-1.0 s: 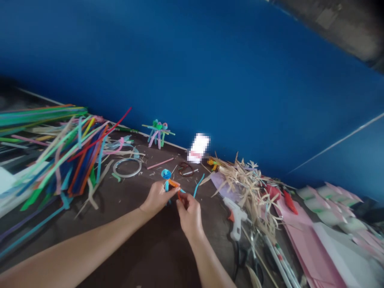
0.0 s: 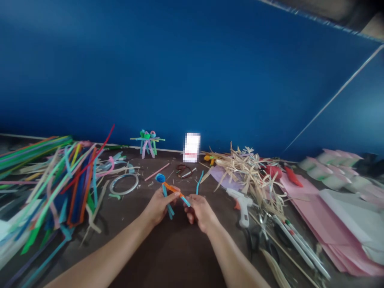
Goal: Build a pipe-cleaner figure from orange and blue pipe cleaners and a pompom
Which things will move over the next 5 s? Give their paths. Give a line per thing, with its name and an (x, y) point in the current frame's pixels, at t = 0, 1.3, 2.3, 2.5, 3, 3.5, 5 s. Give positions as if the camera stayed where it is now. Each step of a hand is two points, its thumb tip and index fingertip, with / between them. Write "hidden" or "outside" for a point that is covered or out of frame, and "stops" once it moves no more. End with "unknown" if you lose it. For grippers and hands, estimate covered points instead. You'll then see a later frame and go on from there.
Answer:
right hand: (185, 197)/(187, 204) (180, 202)/(181, 211) (189, 197)/(192, 204) (186, 196)/(186, 207) (181, 199)/(180, 206) (183, 201)/(181, 209) (185, 201)/(179, 198)

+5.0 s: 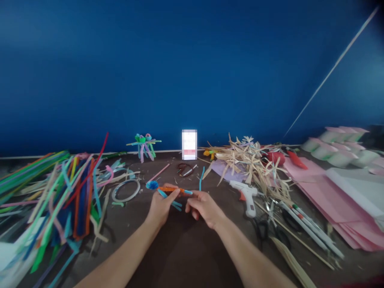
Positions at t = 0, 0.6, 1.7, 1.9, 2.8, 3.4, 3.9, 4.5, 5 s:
blue and orange pipe-cleaner figure: (167, 189) (169, 191) (170, 193) (168, 191) (169, 191) (167, 190) (168, 190) (170, 193) (173, 203)
left hand: (180, 190)/(178, 190) (182, 192)/(181, 193) (187, 195)/(187, 201) (184, 192)/(185, 195) (183, 191)/(184, 195) (182, 189)/(183, 195) (183, 191)/(183, 197) (185, 194)/(185, 198) (187, 200)/(189, 204)
right hand: (187, 199)/(182, 198) (187, 196)/(186, 202) (191, 195)/(188, 203) (188, 198)/(186, 201) (190, 199)/(187, 194) (191, 200)/(184, 194) (190, 200)/(185, 196) (189, 197)/(189, 199) (191, 198)/(195, 202)

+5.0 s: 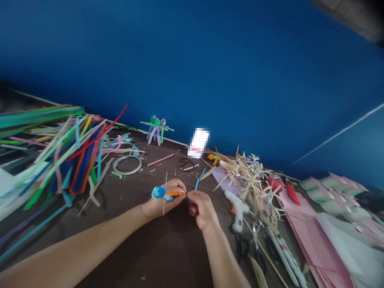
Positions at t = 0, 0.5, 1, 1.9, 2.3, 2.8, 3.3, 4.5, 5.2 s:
blue and orange pipe-cleaner figure: (170, 193) (172, 181) (171, 184) (171, 182) (171, 184) (169, 181) (168, 181) (172, 181) (173, 184)
left hand: (184, 194)/(185, 199) (183, 189)/(182, 191) (184, 192)/(183, 196) (185, 192)/(182, 196) (185, 194)/(182, 196) (182, 188)/(181, 190) (183, 189)/(181, 191) (184, 191)/(182, 193) (185, 197)/(182, 198)
right hand: (188, 194)/(191, 199) (185, 194)/(186, 195) (186, 195)/(187, 199) (184, 194)/(186, 198) (187, 195)/(188, 198) (191, 192)/(190, 190) (187, 195)/(185, 193) (187, 194)/(185, 197) (184, 202)/(185, 202)

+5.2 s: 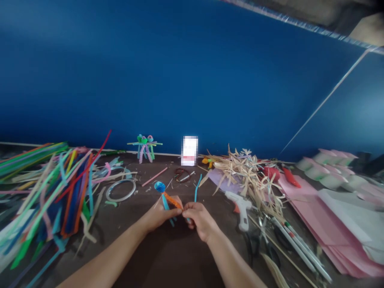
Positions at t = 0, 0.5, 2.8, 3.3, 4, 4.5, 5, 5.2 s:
blue and orange pipe-cleaner figure: (170, 199) (169, 198) (159, 198) (159, 198) (159, 198) (159, 198) (164, 211) (169, 217)
long orange pipe cleaner: hidden hidden hidden (78, 198) (112, 165) (217, 203) (228, 265) (215, 258)
right hand: (185, 215)/(186, 215) (186, 205)/(187, 214) (188, 215)/(189, 223) (189, 215)/(189, 223) (191, 211)/(189, 213) (243, 203)/(234, 202) (230, 199)/(222, 197) (204, 206)/(198, 204)

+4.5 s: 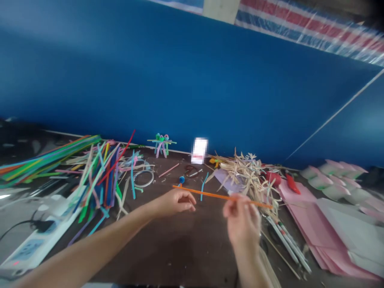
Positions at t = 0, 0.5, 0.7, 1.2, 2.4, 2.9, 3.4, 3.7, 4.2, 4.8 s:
blue and orange pipe-cleaner figure: (181, 184) (178, 198) (182, 203) (179, 204) (186, 207) (183, 213) (182, 211) (179, 210) stops
long orange pipe cleaner: (221, 197) (225, 243) (215, 238) (209, 239) (211, 241) (207, 241) (209, 241) (207, 240) (206, 240) (203, 240)
white hot glue gun: (239, 204) (239, 204) (239, 204) (239, 204) (239, 204) (239, 204) (239, 202) (224, 205) (214, 204) (213, 204)
left hand: (190, 202)/(192, 203) (181, 202)/(181, 204) (189, 197)/(191, 197) (193, 196)/(191, 195) (194, 196)/(195, 196) (194, 202)/(193, 203) (192, 202)/(192, 200) (190, 201)/(190, 200) stops
right hand: (241, 199)/(234, 198) (231, 196)/(224, 193) (210, 198)/(204, 197) (197, 198)/(194, 195) (195, 196)/(195, 198) (204, 201)/(203, 202) (239, 210)/(241, 214) (224, 214)/(224, 215) (214, 216)/(215, 214) (213, 216)/(214, 215)

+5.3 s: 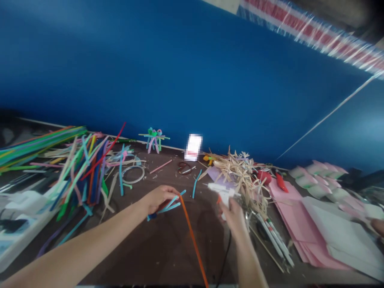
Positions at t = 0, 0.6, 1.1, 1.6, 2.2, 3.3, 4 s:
blue and orange pipe-cleaner figure: (167, 206) (174, 210) (171, 214) (171, 213) (172, 212) (169, 216) (169, 211)
long orange pipe cleaner: (193, 238) (195, 243) (194, 245) (196, 249) (195, 249) (206, 234) hidden
left hand: (179, 198)/(180, 197) (184, 201)/(184, 202) (184, 200)/(183, 204) (185, 199)/(184, 203) (181, 198)/(182, 200) (181, 203)/(180, 206) (175, 198)/(178, 200)
right hand: (219, 202)/(220, 203) (187, 207)/(187, 203) (183, 200)/(184, 207) (183, 203)/(182, 206) (182, 206)/(180, 205) (184, 204)/(187, 208) (185, 205)/(181, 206)

